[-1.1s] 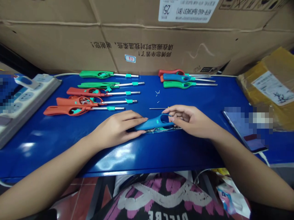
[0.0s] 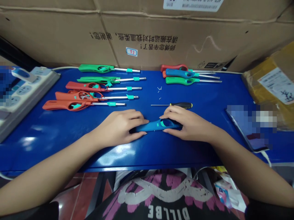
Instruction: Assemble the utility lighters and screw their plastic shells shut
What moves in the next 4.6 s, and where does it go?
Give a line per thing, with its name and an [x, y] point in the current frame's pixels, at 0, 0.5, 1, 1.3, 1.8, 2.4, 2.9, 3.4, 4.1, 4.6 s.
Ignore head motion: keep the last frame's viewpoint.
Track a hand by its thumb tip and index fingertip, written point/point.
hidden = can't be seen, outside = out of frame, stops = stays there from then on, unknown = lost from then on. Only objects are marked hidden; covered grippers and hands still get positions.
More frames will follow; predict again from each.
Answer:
blue utility lighter body with metal nozzle: [161, 127] [158, 124] [159, 121] [159, 117] [156, 112] [154, 115] [156, 111] [155, 112] [154, 113] [151, 113]
blue plastic shell half: [156, 125] [154, 124] [155, 123] [155, 119] [151, 113] [150, 115] [151, 111] [149, 112] [147, 114] [146, 114]
left hand: [145, 133]/[149, 124] [145, 129]/[147, 121] [148, 129]/[150, 122] [144, 123]/[146, 117] [142, 112]/[139, 122] [142, 123]/[148, 113] [136, 111]/[143, 107] [141, 119]/[143, 115] [144, 116]/[139, 127] [144, 113]/[142, 122]
right hand: [166, 130]/[160, 121] [165, 127]/[158, 118] [165, 125]/[160, 121] [168, 121]/[164, 116] [162, 121]/[158, 103] [163, 121]/[154, 110] [168, 118]/[164, 113] [171, 117]/[169, 109] [172, 114]/[174, 113] [171, 114]/[168, 112]

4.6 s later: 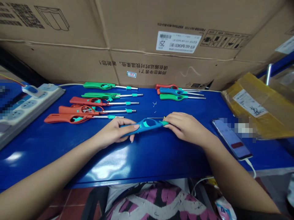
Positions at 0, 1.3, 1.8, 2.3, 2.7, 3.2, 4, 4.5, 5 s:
blue utility lighter body with metal nozzle: [148, 125] [151, 127] [151, 131] [151, 131] [154, 129] [155, 131] [162, 134] [162, 133] [165, 134]
blue plastic shell half: [143, 126] [146, 127] [147, 130] [148, 132] hidden hidden hidden hidden hidden
black and yellow screwdriver: [163, 118] [163, 118] [163, 118] [163, 118] [163, 118] [163, 118] [177, 103] [172, 113] [181, 109]
small silver screw: [155, 112] [155, 112] [155, 112] [155, 112] [155, 112] [155, 112] [155, 112] [155, 112] [157, 119]
left hand: [142, 126]/[139, 134] [144, 130]/[144, 125] [144, 134]/[144, 127] [145, 135]/[148, 129] [144, 129]/[144, 125] [143, 127]/[144, 125] [145, 139]/[149, 130] [147, 141]/[150, 132] [151, 145]/[152, 131]
right hand: [165, 126]/[162, 124] [159, 131]/[158, 122] [157, 136]/[158, 134] [157, 134]/[155, 132] [161, 127]/[163, 130] [162, 129]/[167, 130] [178, 106]/[179, 102] [169, 113]/[169, 114] [190, 97]/[187, 105]

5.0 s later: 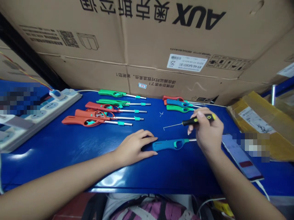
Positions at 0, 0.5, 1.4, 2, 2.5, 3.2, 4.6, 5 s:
black and yellow screwdriver: [190, 122] [175, 123] [174, 126] [173, 126] [173, 126] [173, 127] [172, 141] [173, 144]
small silver screw: [164, 129] [152, 136] [153, 139] [154, 141] [153, 141] [153, 141] [156, 149] [157, 151]
left hand: [157, 154]/[159, 140] [153, 141]/[153, 134] [153, 142]/[154, 141] [153, 142]/[154, 142] [154, 143]/[155, 143] [153, 143]/[154, 144] [158, 160]/[162, 145] [159, 157]/[164, 146]
right hand: [198, 112]/[194, 118] [184, 108]/[181, 116] [183, 111]/[180, 118] [182, 111]/[180, 119] [182, 110]/[180, 119] [182, 111]/[180, 121] [171, 136]/[173, 138] [171, 135]/[174, 140]

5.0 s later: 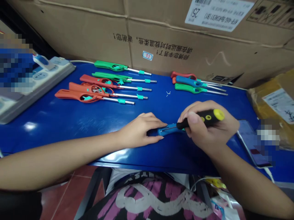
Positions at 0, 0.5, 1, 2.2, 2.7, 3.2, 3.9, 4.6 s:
right hand: [184, 113]/[186, 119] [188, 110]/[187, 119] [189, 108]/[187, 117] [179, 123]/[180, 112] [193, 125]/[189, 102] [191, 127]/[186, 102] [197, 117]/[194, 91] [205, 121]/[191, 99]

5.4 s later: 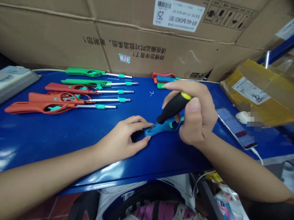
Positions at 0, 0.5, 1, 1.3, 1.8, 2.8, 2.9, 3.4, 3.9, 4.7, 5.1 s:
black and yellow screwdriver: [170, 110] [164, 107] [165, 110] [161, 109] [168, 111] [166, 111] [165, 112] [168, 113] [164, 112] [162, 113] [160, 111]
right hand: [180, 106]/[167, 88] [169, 107]/[161, 80] [161, 114]/[157, 92] [159, 116]/[151, 91] [160, 118]/[156, 97] [175, 111]/[157, 86] [167, 117]/[156, 96] [160, 117]/[156, 99] [171, 110]/[154, 93] [170, 114]/[150, 95] [170, 117]/[149, 89]

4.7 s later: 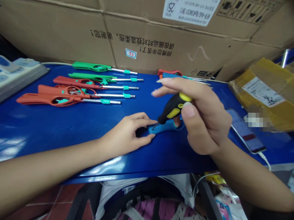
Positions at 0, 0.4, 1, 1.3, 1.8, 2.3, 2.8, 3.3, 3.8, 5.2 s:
blue utility lighter body with metal nozzle: [167, 126] [166, 126] [160, 130] [157, 131] [164, 128] [161, 128] [164, 125] [158, 129] [158, 128] [154, 88]
black and yellow screwdriver: [171, 109] [169, 107] [173, 112] [168, 114] [176, 111] [174, 110] [170, 107] [170, 110] [168, 109] [168, 88]
left hand: [154, 135]/[159, 129] [154, 134]/[158, 129] [154, 135]/[160, 127] [154, 136]/[159, 130] [155, 136]/[161, 128] [155, 135]/[157, 129] [155, 135]/[156, 127] [153, 135]/[153, 128] [153, 134]/[153, 128] [149, 92]/[150, 86]
right hand: [179, 111]/[160, 89] [179, 113]/[160, 82] [160, 120]/[159, 102] [163, 122]/[156, 100] [165, 113]/[163, 99] [165, 116]/[160, 93] [170, 113]/[155, 90] [164, 119]/[157, 94] [160, 121]/[157, 97] [163, 93]/[172, 94]

